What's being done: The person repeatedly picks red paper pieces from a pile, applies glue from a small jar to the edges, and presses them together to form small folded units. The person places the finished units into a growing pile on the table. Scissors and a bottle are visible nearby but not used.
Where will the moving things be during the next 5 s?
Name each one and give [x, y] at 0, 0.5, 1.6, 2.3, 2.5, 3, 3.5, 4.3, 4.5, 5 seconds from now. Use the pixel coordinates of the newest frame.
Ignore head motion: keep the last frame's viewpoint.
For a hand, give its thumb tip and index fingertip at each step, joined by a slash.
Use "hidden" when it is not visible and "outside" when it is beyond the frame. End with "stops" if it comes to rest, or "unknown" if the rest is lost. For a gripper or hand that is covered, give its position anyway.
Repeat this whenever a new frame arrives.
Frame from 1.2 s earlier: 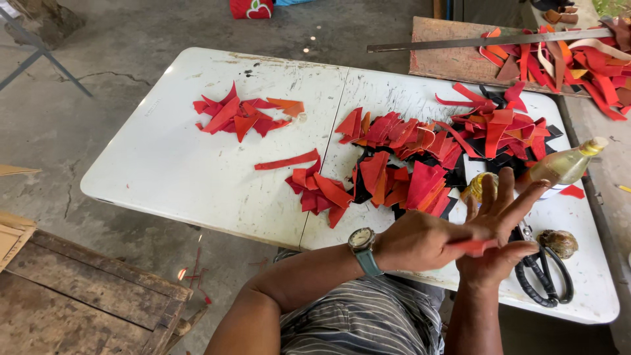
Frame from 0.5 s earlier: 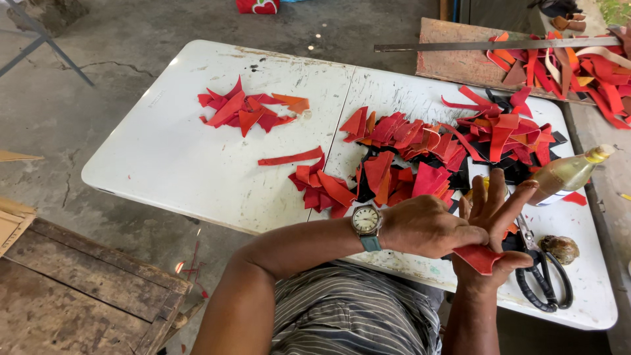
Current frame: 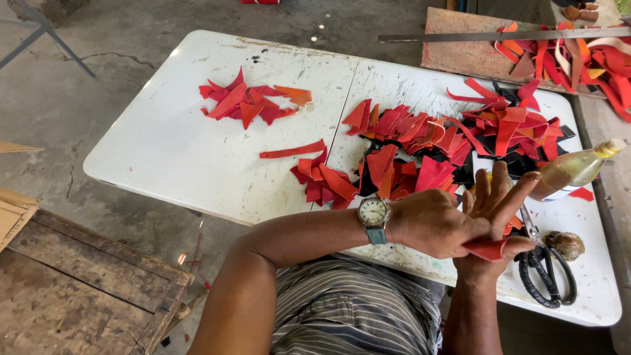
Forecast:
long pointed red piece: [485, 249] [417, 222] [403, 223] [485, 142] [510, 118] stops
short notched orange-red piece: [337, 184] [337, 184] [337, 184] [337, 184] [337, 184] [337, 184] [337, 184] [336, 160] [363, 189] [399, 221]
left hand: [477, 248]/[476, 235] [438, 245]/[439, 241] [414, 171]/[456, 200] [389, 254]/[383, 254] [382, 253]/[377, 260] [413, 253]/[414, 246] [326, 199]/[321, 200] [335, 167]/[330, 160] [364, 190]/[364, 177] [356, 211]/[358, 215]
right hand: [539, 254]/[532, 178] [553, 233]/[492, 165] [479, 216]/[498, 174] unknown

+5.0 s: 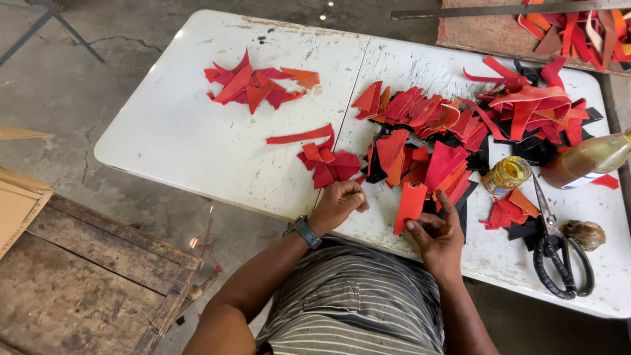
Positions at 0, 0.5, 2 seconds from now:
short notched orange-red piece: [409, 207] [397, 224] [409, 184]
left hand: [365, 197]/[366, 201] [370, 183]/[378, 191] [405, 184]/[415, 168]
right hand: [409, 222]/[440, 191] [420, 230]/[439, 180] [531, 214]/[527, 176]

